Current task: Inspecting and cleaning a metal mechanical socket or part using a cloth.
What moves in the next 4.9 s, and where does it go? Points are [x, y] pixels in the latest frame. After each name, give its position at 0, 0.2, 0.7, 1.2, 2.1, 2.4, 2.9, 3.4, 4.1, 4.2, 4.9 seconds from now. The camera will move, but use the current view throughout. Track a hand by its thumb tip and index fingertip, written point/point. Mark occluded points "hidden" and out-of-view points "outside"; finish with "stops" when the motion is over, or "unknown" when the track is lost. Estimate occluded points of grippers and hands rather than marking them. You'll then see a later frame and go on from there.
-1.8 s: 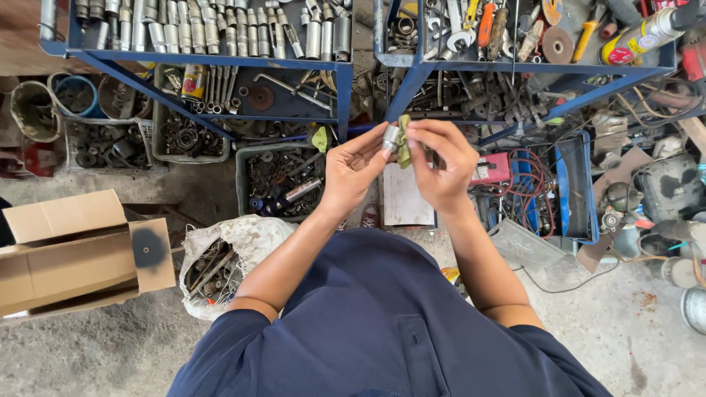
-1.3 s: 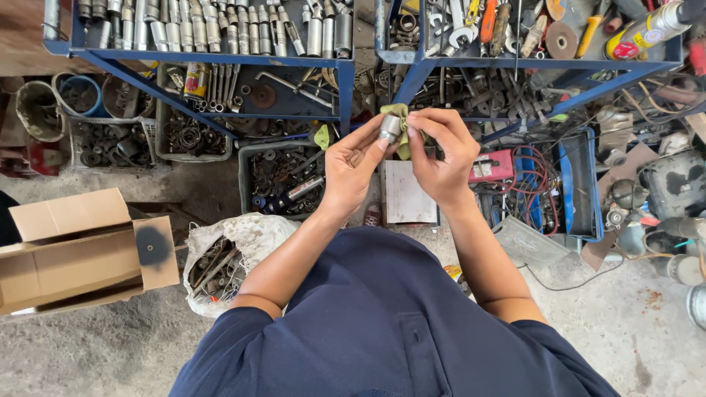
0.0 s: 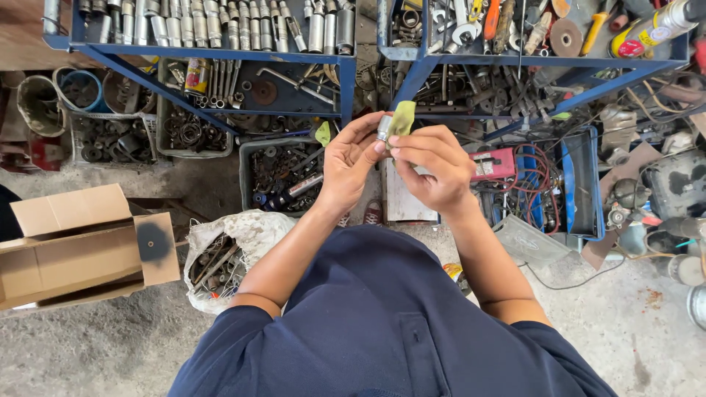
chrome metal socket: [385, 128] [388, 129] [386, 130] [388, 134] [394, 127] [392, 113] [395, 105] [394, 108] [390, 89] [390, 85] [383, 77]
small yellow-green cloth: [403, 118] [400, 115] [410, 116] [406, 131] [413, 123] [414, 128] [425, 137] [433, 126] [426, 111] [427, 96] [417, 95]
left hand: [383, 145]/[382, 113] [383, 146]/[382, 115] [384, 146]/[383, 114] [387, 152]/[383, 115] [391, 144]/[387, 108] [388, 131]/[385, 96] [392, 124]/[388, 89] [393, 126]/[390, 92] [390, 107]/[384, 72] [389, 104]/[385, 69] [382, 97]/[378, 75]
right hand: [396, 152]/[398, 150] [406, 128]/[412, 126] [401, 149]/[406, 146] [399, 154]/[399, 151] [415, 127]/[426, 126] [413, 113]/[423, 112] [403, 123]/[408, 124] [412, 107]/[417, 107] [406, 97]/[413, 94] [411, 81]/[416, 78] [398, 83]/[402, 79]

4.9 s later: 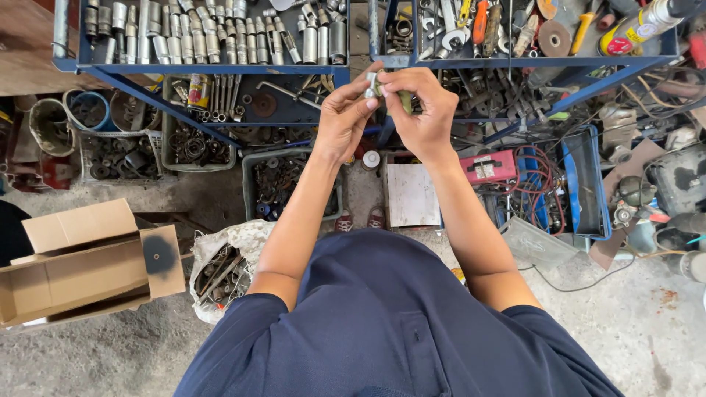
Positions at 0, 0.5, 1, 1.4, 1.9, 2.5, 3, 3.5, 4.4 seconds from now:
chrome metal socket: [373, 85] [367, 86] [372, 91] [372, 100] [374, 92] [371, 99] stops
small yellow-green cloth: [405, 100] [398, 109] [397, 107] [395, 106] [402, 99] [391, 111] [396, 119] [393, 126] [393, 116]
left hand: [372, 104]/[367, 83] [369, 103]/[361, 69] [375, 109]/[372, 71] [376, 113]/[373, 80] [374, 110]/[371, 77] [360, 107]/[365, 90] stops
right hand: [386, 90]/[390, 85] [378, 101]/[381, 97] [376, 98]/[379, 93] [379, 97]/[377, 92] [386, 88]/[389, 84] [381, 105]/[383, 96] [384, 109]/[382, 103] [380, 117]/[380, 112] [378, 106]/[379, 101]

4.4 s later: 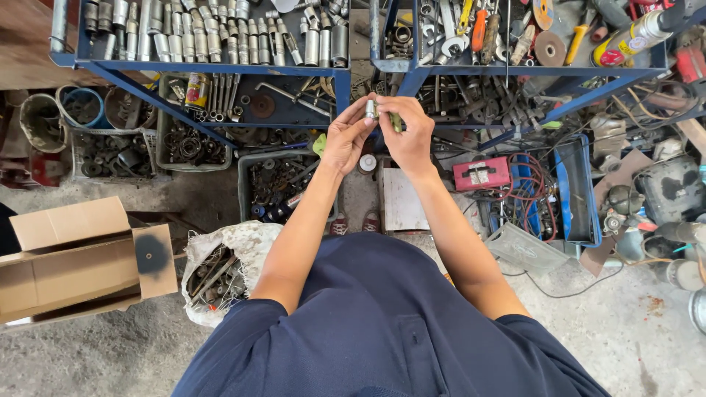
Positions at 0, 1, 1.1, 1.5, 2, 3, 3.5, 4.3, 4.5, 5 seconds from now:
small yellow-green cloth: [395, 120] [390, 122] [391, 120] [390, 125] [394, 118] [395, 124] [395, 126] [397, 124] [404, 108] [403, 97]
right hand: [381, 110]/[382, 105] [377, 116]/[381, 105] [377, 112]/[381, 102] [377, 117]/[380, 109] [380, 112]/[383, 102] [382, 116]/[384, 106] [382, 117]/[385, 108] [382, 116]/[384, 107] [392, 101]/[398, 87] [413, 104]/[414, 91]

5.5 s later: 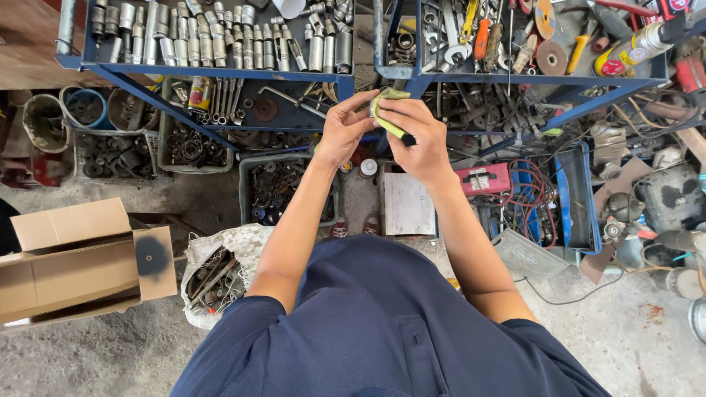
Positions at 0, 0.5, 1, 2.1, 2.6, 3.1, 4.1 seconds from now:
small yellow-green cloth: [388, 111] [390, 105] [395, 103] [404, 104] [394, 112] [390, 101] [384, 113]
right hand: [388, 127]/[381, 111] [389, 113]/[383, 97] [393, 105]/[392, 94] [394, 108]/[399, 103] [397, 110]/[397, 102] [395, 92]/[392, 80] [388, 112]/[388, 104]

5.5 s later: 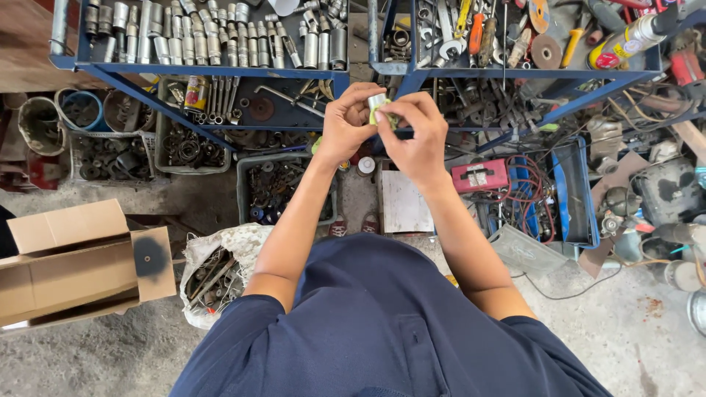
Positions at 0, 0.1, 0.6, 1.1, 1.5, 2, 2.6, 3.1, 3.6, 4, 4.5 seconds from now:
chrome metal socket: [377, 104] [377, 102] [381, 103] [384, 101] [388, 100] [389, 100] [387, 103] [382, 97] [373, 98] [362, 87] [349, 83]
small yellow-green cloth: [386, 116] [383, 114] [388, 104] [392, 107] [392, 108] [393, 99] [398, 95] [391, 108] [360, 109] [363, 96] [361, 92]
left hand: [382, 123]/[382, 91] [383, 119]/[383, 91] [390, 118]/[389, 90] [389, 119]/[390, 88] [393, 118]/[395, 89] [391, 118]/[390, 88] [393, 115]/[389, 87] [387, 113]/[385, 83] [373, 117]/[371, 84] [360, 105]/[357, 74] [352, 103]/[342, 66]
right hand: [379, 114]/[384, 107] [378, 109]/[383, 104] [386, 101]/[393, 93] [392, 113]/[396, 101] [393, 106]/[398, 99] [395, 103]/[401, 95] [397, 96]/[400, 92] [394, 103]/[396, 102] [386, 97]/[387, 97] [364, 96]/[375, 92] [362, 92]/[366, 85]

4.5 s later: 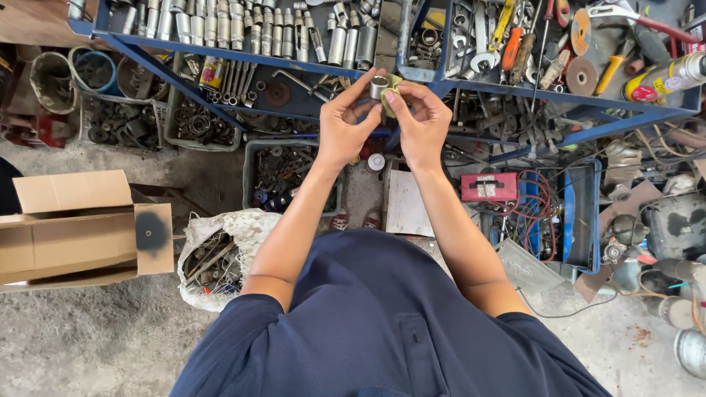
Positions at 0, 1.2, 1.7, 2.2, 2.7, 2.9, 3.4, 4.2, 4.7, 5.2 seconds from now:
chrome metal socket: [379, 86] [375, 87] [384, 90] [387, 90] [390, 92] [393, 98] [393, 100] [401, 103] [402, 105] [400, 96]
small yellow-green cloth: [390, 96] [391, 86] [404, 91] [408, 104] [412, 111] [409, 99] [410, 97] [416, 108] [412, 120] [408, 121]
left hand: [380, 107]/[375, 68] [374, 92]/[372, 71] [383, 100]/[378, 71] [389, 105]/[382, 73] [394, 109]/[388, 75] [394, 116]/[395, 84] [395, 118]/[394, 87] [398, 120]/[395, 92] [398, 122]/[395, 90] [401, 114]/[393, 83]
right hand: [391, 97]/[396, 89] [397, 92]/[396, 83] [405, 93]/[408, 82] [409, 106]/[410, 97] [407, 113]/[411, 105] [417, 100]/[415, 91] [416, 103]/[411, 96] [426, 94]/[416, 91] [432, 98]/[421, 92] [428, 100]/[417, 94]

